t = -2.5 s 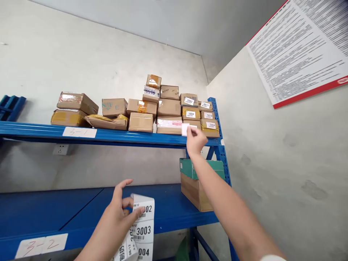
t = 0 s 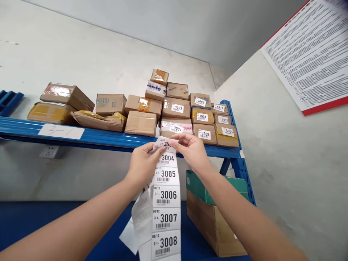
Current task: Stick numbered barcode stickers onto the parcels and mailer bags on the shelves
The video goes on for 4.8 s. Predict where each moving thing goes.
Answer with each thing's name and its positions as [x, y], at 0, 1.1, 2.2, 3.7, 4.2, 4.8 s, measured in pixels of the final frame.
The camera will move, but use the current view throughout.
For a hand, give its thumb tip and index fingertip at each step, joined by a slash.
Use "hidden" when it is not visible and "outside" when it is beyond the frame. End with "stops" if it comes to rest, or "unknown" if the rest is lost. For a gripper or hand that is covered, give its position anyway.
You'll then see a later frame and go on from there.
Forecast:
strip of numbered barcode stickers: [166, 197] [167, 179] [116, 239] hidden [44, 170] outside
barcode sticker 3003: [166, 144] [181, 90] stops
barcode sticker 3004: [166, 159] hidden [129, 171] [145, 125] [150, 127] [149, 127]
barcode sticker 3005: [166, 175] [170, 170] [123, 193] hidden [72, 114] outside
barcode sticker 3006: [166, 196] [170, 186] [117, 219] hidden [65, 126] hidden
barcode sticker 3007: [166, 219] [171, 205] [115, 247] hidden [59, 141] hidden
barcode sticker 3008: [166, 244] hidden outside hidden [50, 158] outside
barcode sticker 3009: hidden hidden outside hidden [39, 176] outside
left hand: [166, 148]/[164, 155] [158, 162]/[141, 171] [127, 171]/[127, 176] unknown
right hand: [168, 143]/[170, 139] [185, 89]/[188, 80] [133, 168]/[135, 167] [127, 130]/[148, 113] [133, 132]/[152, 117] outside/[56, 179]

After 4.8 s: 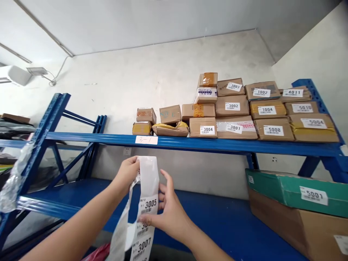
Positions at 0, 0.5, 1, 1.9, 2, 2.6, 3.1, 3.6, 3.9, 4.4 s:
strip of numbered barcode stickers: [145, 212] outside [181, 241] [190, 180] [189, 180] [201, 175] [195, 172] [192, 171] [204, 171] [210, 169]
barcode sticker 3005: [148, 204] [160, 214] [182, 184] [204, 111] stops
barcode sticker 3006: [145, 226] [158, 240] [182, 207] [193, 145] [191, 144] [192, 131] [206, 94] stops
barcode sticker 3007: [141, 246] outside [182, 239] [193, 158] [191, 157] [194, 141] [193, 134] [191, 130] [198, 129] [194, 128]
barcode sticker 3008: [142, 191] outside outside [193, 170] [191, 170] [196, 153] [193, 144] [192, 142] [198, 140] [197, 137]
barcode sticker 3009: [140, 209] outside outside [191, 183] [190, 183] [199, 167] [193, 156] [191, 155] [200, 152] [201, 148]
barcode sticker 3010: hidden hidden hidden [191, 195] [190, 197] [203, 183] [195, 168] [192, 168] [203, 164] [207, 160]
barcode sticker 3011: hidden hidden hidden [191, 207] [194, 206] [208, 201] [197, 182] [193, 183] [207, 179] [212, 173]
barcode sticker 3-3 3001: hidden hidden hidden hidden hidden hidden [199, 195] [195, 199] [212, 193] [218, 189]
left hand: [151, 161]/[147, 161] [162, 222]/[167, 208] [187, 184]/[186, 181] [194, 146]/[191, 152] [192, 144]/[190, 152] [194, 132]/[192, 137] [193, 139]/[188, 143] [189, 135]/[192, 141] [200, 136]/[199, 139] [197, 132]/[196, 133]
right hand: [140, 218]/[160, 171] [160, 222]/[166, 202] [184, 182]/[187, 180] [202, 111]/[205, 107] [202, 114]/[204, 112] [196, 128]/[196, 129] [211, 92]/[209, 90] [198, 119]/[194, 116] [198, 131]/[201, 126] [197, 126]/[198, 122]

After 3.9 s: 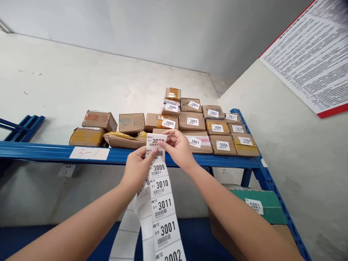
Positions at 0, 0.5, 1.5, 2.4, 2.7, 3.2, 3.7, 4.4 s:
strip of numbered barcode stickers: [160, 196] [167, 192] [144, 198] outside outside outside outside outside
barcode sticker 3007: [157, 141] [152, 138] [176, 93] stops
barcode sticker 3008: [157, 154] [156, 149] [145, 176] [121, 201] [110, 191] [143, 138] stops
barcode sticker 3009: [158, 169] [160, 164] [145, 198] [117, 228] [107, 216] [101, 216] [98, 213] [100, 205]
barcode sticker 3010: [160, 186] [165, 180] [143, 216] outside outside outside outside [82, 250]
barcode sticker 3011: [163, 207] [170, 198] hidden outside outside outside outside outside
barcode sticker 3-3 3001: [166, 231] [174, 221] hidden outside outside hidden hidden outside
barcode sticker 3-3 3002: [171, 256] [178, 247] hidden hidden hidden hidden hidden hidden
left hand: [160, 149]/[159, 152] [157, 144]/[156, 146] [141, 178]/[137, 194] [119, 203]/[119, 190] [108, 187]/[95, 212] [81, 229]/outside [69, 229]/[43, 260] [99, 203]/[104, 214]
right hand: [157, 143]/[162, 137] [156, 136]/[159, 132] [179, 88]/[179, 88] [118, 205]/[121, 198] [113, 183]/[121, 185] [146, 135]/[145, 135] [141, 157]/[133, 153] [108, 196]/[106, 195]

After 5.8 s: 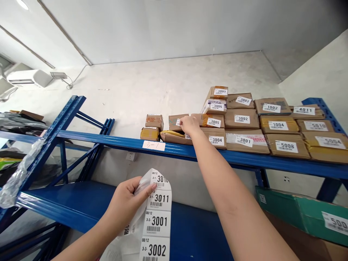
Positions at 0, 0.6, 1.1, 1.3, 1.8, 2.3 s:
strip of numbered barcode stickers: [156, 216] [163, 222] [136, 219] [127, 219] [115, 222] [126, 225]
barcode sticker 3010: [160, 180] [159, 179] [141, 151] [146, 133] stops
barcode sticker 3011: [159, 199] [161, 197] [141, 167] [134, 180] [125, 181] [131, 179]
barcode sticker 3-3 3001: [157, 223] [163, 219] [140, 181] [133, 194] [123, 200] [130, 194]
barcode sticker 3-3 3002: [154, 250] [165, 247] [138, 198] [129, 213] [116, 224] [127, 214]
left hand: [158, 183]/[153, 194] [158, 183]/[156, 181] [138, 172]/[130, 186] [134, 181]/[125, 195] [121, 188]/[116, 198] [130, 179]/[132, 180]
right hand: [182, 123]/[180, 124] [153, 179]/[154, 176] [144, 145]/[143, 146] [149, 132]/[147, 133] [148, 133]/[146, 130] [133, 177]/[136, 173]

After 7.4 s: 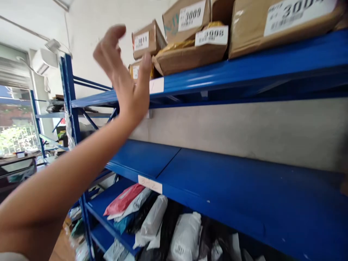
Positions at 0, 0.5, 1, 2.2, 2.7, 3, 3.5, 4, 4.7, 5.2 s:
black plastic mailer bag: hidden outside outside [209, 256] outside outside outside outside outside outside

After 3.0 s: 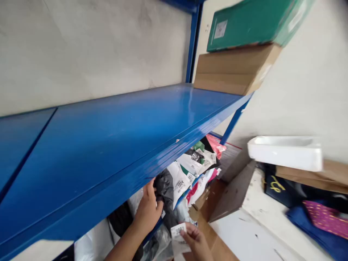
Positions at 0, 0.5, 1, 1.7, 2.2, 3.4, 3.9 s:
strip of numbered barcode stickers: [179, 239] [180, 227] [183, 209] [194, 227] [193, 215] [171, 260] outside
barcode sticker 3-3 3001: [178, 230] [173, 213] [174, 183] [173, 187] [174, 184] [167, 180] [167, 180]
barcode sticker 3-3 3002: hidden hidden hidden [193, 219] hidden hidden outside
black plastic mailer bag: [165, 190] [172, 180] [175, 175] [172, 192] [173, 194] [173, 187] [173, 187]
left hand: [157, 197]/[157, 181] [167, 193]/[171, 180] [175, 181]/[176, 177] [162, 191]/[168, 182] [174, 180]/[173, 180] outside outside/[129, 260]
right hand: [180, 233]/[178, 234] [179, 203]/[175, 206] [178, 181]/[179, 185] [192, 205]/[193, 209] [184, 193]/[176, 174] [155, 233]/[157, 233] [140, 241]/[147, 240]

